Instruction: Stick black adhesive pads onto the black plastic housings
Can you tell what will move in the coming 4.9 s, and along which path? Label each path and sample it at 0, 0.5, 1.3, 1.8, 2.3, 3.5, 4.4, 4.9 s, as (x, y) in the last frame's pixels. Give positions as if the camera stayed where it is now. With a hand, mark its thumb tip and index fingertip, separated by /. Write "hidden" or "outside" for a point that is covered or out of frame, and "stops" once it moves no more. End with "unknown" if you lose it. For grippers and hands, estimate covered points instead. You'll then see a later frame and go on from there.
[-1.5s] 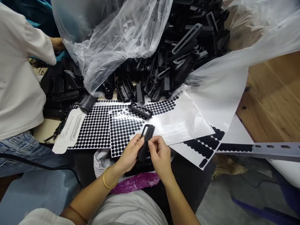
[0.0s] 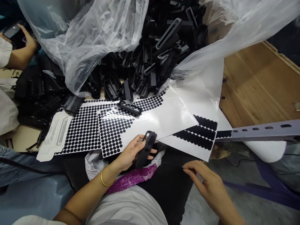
black plastic housing: (145, 149) (143, 153) (142, 153) (142, 149) (138, 154) hidden hidden hidden
black plastic housing: (129, 109) (129, 109) (129, 109) (129, 109) (129, 109) (122, 123) (131, 131) (134, 126)
left hand: (146, 140)/(149, 140) (148, 145)/(150, 142) (147, 146)/(148, 141) (146, 148)/(146, 142) (145, 151)/(146, 147) (122, 118)/(124, 122) (132, 126)/(132, 130) (133, 121)/(135, 123)
right hand: (185, 165)/(184, 166) (156, 144)/(155, 146) (153, 144)/(152, 146) (151, 145)/(149, 147) (158, 140)/(158, 134) (132, 124)/(132, 128) (136, 128)/(136, 131) (171, 144)/(169, 142)

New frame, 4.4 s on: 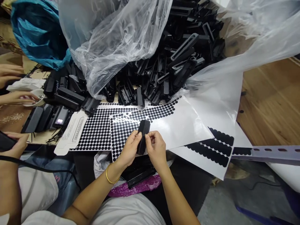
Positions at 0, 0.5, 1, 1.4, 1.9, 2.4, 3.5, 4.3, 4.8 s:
black plastic housing: (142, 137) (146, 132) (146, 133) (146, 133) (146, 134) (157, 145) (155, 146) stops
sheet of oblong black adhesive pads: (213, 148) (211, 148) (215, 154) (216, 154) (219, 155) (211, 157) stops
left hand: (144, 133)/(142, 136) (145, 128)/(146, 129) (145, 128)/(146, 129) (146, 129)/(147, 130) (147, 129)/(147, 131) (157, 147)/(160, 139) (153, 149)/(157, 139) (153, 149)/(157, 138) (156, 155)/(157, 137)
right hand: (147, 134)/(147, 138) (182, 156)/(180, 153) (200, 168)/(197, 169) (181, 146)/(183, 142) (187, 152)/(181, 153) (169, 154)/(172, 155) (158, 149)/(165, 151) (158, 149)/(165, 151) (157, 151)/(161, 154)

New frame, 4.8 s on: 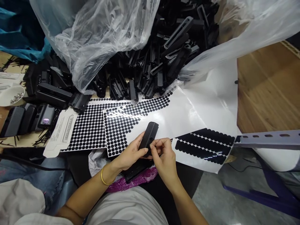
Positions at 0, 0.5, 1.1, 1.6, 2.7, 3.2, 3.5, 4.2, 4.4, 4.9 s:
black plastic housing: (148, 139) (147, 151) hidden hidden hidden hidden hidden hidden hidden hidden
black plastic housing: (133, 91) (133, 91) (132, 90) (129, 109) (119, 117) (141, 132) (140, 133) (144, 134) (146, 134) (148, 135)
left hand: (151, 149)/(152, 131) (146, 157)/(150, 144) (134, 97)/(132, 85) (129, 110)/(127, 113) (117, 121)/(118, 123) (139, 135)/(141, 133) (138, 136)/(140, 135) (141, 137)/(143, 137) (142, 137)/(145, 136) (144, 138)/(147, 137)
right hand: (152, 145)/(156, 147) (169, 140)/(171, 138) (140, 140)/(137, 141) (129, 131)/(129, 130) (130, 132)/(130, 133) (146, 129)/(146, 132) (145, 131)/(145, 134) (180, 144)/(180, 142) (177, 144)/(177, 142) (170, 150)/(171, 153)

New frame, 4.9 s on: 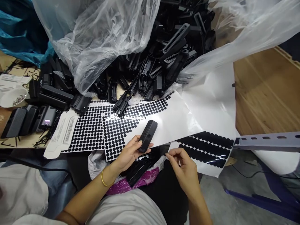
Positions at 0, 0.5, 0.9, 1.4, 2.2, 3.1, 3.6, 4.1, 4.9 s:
black plastic housing: (121, 104) (121, 104) (121, 104) (121, 104) (121, 104) (122, 102) (121, 119) (139, 138) (143, 143)
left hand: (144, 140)/(146, 138) (148, 143)/(150, 140) (148, 143)/(150, 140) (147, 143)/(149, 140) (149, 148)/(148, 140) (130, 112)/(128, 103) (122, 118)/(123, 122) (138, 135)/(140, 133) (144, 135)/(145, 142)
right hand: (169, 151)/(170, 154) (156, 145)/(163, 146) (154, 143)/(160, 146) (153, 143)/(161, 146) (152, 143)/(158, 145) (147, 141)/(147, 143) (131, 130)/(131, 133) (144, 135)/(144, 138) (177, 146)/(177, 145)

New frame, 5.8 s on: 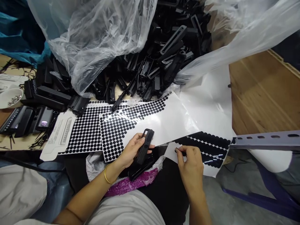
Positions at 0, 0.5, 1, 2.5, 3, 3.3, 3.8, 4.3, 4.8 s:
black plastic housing: (144, 147) (144, 154) (143, 156) (138, 160) hidden hidden hidden hidden hidden
black plastic housing: (119, 101) (119, 101) (119, 101) (119, 101) (118, 104) (119, 113) (135, 135) stops
left hand: (146, 137)/(147, 138) (148, 142)/(150, 140) (148, 144)/(150, 142) (146, 154)/(146, 149) (121, 105)/(119, 105) (117, 112)/(118, 117) (133, 131)/(135, 134) (134, 133)/(135, 137) (136, 130)/(137, 135)
right hand: (178, 148)/(177, 150) (157, 143)/(162, 143) (157, 144)/(163, 143) (164, 140)/(165, 138) (134, 141)/(131, 142) (126, 132)/(124, 133) (139, 132)/(139, 135) (139, 134)/(139, 137) (183, 150)/(184, 148)

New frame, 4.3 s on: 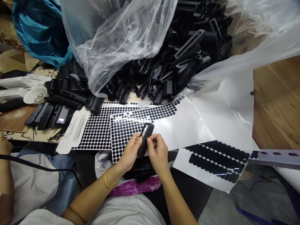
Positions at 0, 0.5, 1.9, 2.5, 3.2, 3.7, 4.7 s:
black plastic housing: (145, 140) (146, 140) (150, 161) (148, 162) (147, 160) (148, 163) (133, 181)
left hand: (144, 136)/(144, 140) (146, 133)/(146, 139) (157, 151)/(160, 142) (160, 154)/(159, 145) (157, 153)/(156, 144) (156, 157)/(157, 146) (134, 114)/(133, 119)
right hand: (149, 138)/(149, 141) (195, 159)/(196, 157) (167, 151)/(172, 151) (164, 150)/(168, 151) (164, 150)/(167, 142) (161, 148)/(161, 146) (133, 150)/(131, 153)

